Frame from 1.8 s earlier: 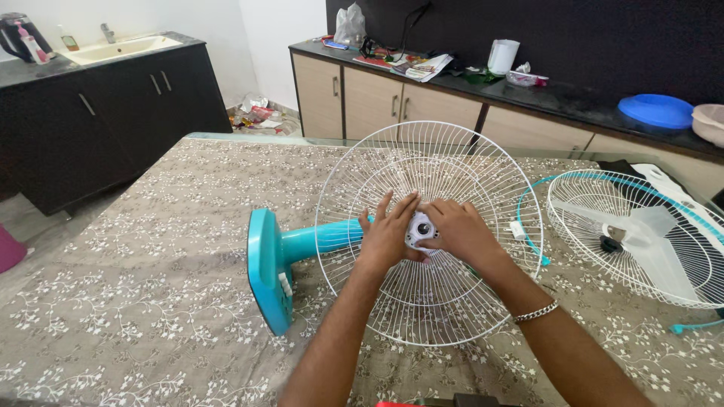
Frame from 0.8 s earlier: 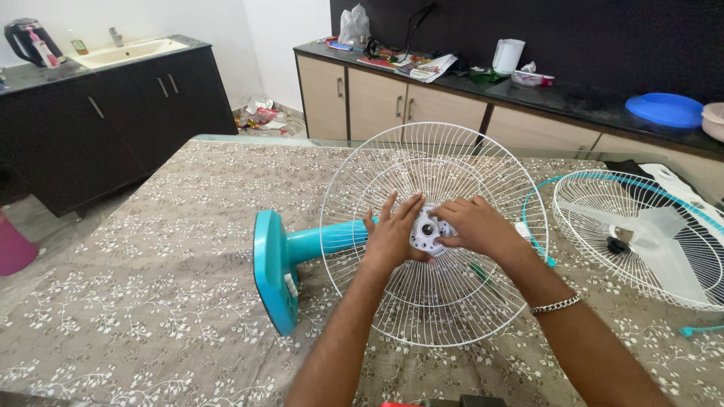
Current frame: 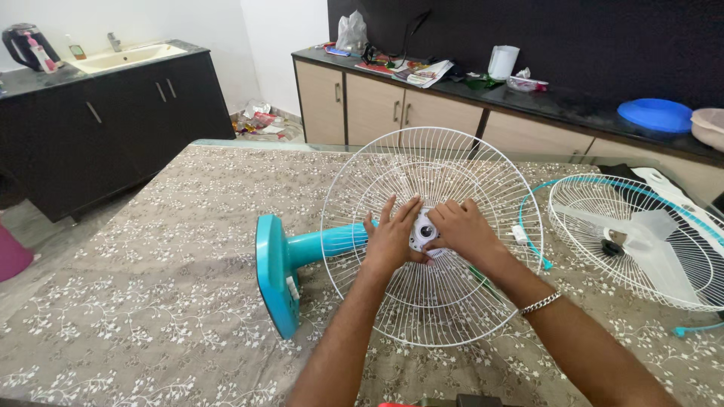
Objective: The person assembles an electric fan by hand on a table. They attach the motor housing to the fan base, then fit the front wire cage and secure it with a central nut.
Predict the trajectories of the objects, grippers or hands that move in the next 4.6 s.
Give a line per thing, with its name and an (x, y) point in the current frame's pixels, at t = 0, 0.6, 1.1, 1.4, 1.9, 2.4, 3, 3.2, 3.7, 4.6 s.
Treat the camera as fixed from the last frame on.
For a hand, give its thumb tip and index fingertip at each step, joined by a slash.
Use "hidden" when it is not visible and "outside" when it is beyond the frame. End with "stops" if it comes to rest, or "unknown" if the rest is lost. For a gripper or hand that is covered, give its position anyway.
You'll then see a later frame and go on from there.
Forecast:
right hand: (429, 253)/(436, 219) (432, 249)/(430, 212) (425, 247)/(442, 227) (416, 242)/(441, 237) (439, 246)/(429, 217) (425, 244)/(440, 224) (435, 246)/(427, 217) (439, 246)/(425, 219) (426, 248)/(436, 221) (445, 243)/(424, 221)

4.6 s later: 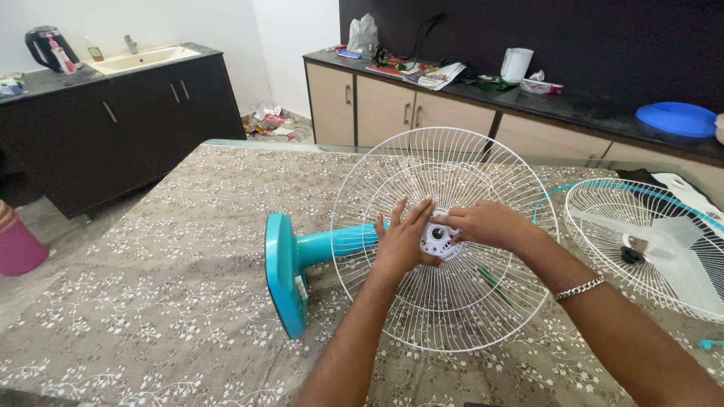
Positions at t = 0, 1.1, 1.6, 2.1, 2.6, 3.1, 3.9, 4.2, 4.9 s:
left hand: (440, 278)/(431, 203) (438, 275)/(431, 203) (439, 273)/(433, 202) (432, 270)/(434, 205) (352, 216)/(327, 200) (340, 215)/(342, 208) (446, 260)/(424, 229) (444, 251)/(428, 230) (445, 244)/(432, 221)
right hand: (455, 246)/(434, 223) (444, 252)/(439, 219) (437, 252)/(447, 226) (430, 248)/(449, 232) (519, 231)/(566, 215) (555, 246)/(534, 249) (442, 251)/(441, 239) (442, 249)/(440, 237) (445, 238)/(438, 230)

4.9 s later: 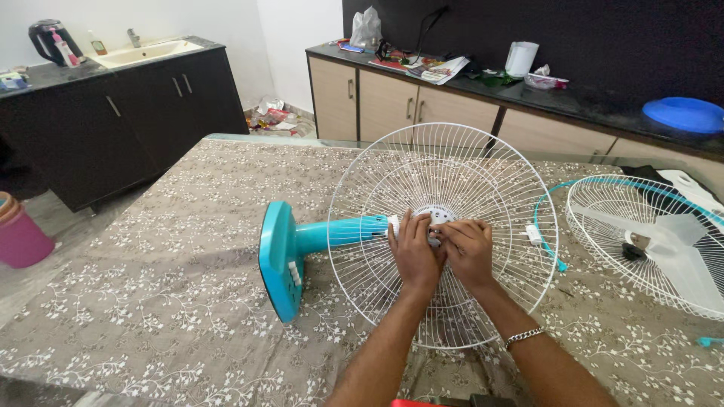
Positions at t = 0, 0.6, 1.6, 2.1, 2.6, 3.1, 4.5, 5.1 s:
left hand: (443, 241)/(430, 219) (439, 255)/(443, 226) (335, 206)/(338, 198) (334, 215)/(336, 204) (330, 215)/(330, 203) (336, 213)/(337, 205) (299, 243)/(312, 256) (313, 243)/(327, 254)
right hand: (443, 235)/(436, 227) (440, 238)/(439, 232) (516, 234)/(546, 220) (547, 258)/(528, 258) (547, 229)/(531, 230) (555, 235)/(539, 236) (553, 310)/(553, 293) (559, 311)/(558, 299)

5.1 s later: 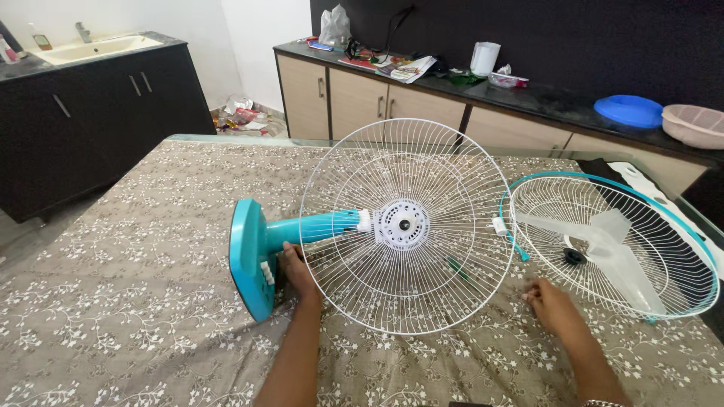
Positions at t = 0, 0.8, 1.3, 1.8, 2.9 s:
small metal screw: (526, 294) (471, 254) (433, 226) (416, 242) (426, 251)
left hand: (284, 243)/(299, 253) (306, 230)/(296, 234) (402, 233)/(401, 224) (408, 248)/(411, 238) (412, 258)/(412, 247)
right hand: (525, 295)/(524, 284) (522, 235)/(516, 233) (438, 230)/(435, 225) (422, 248)/(420, 244) (430, 254)/(428, 252)

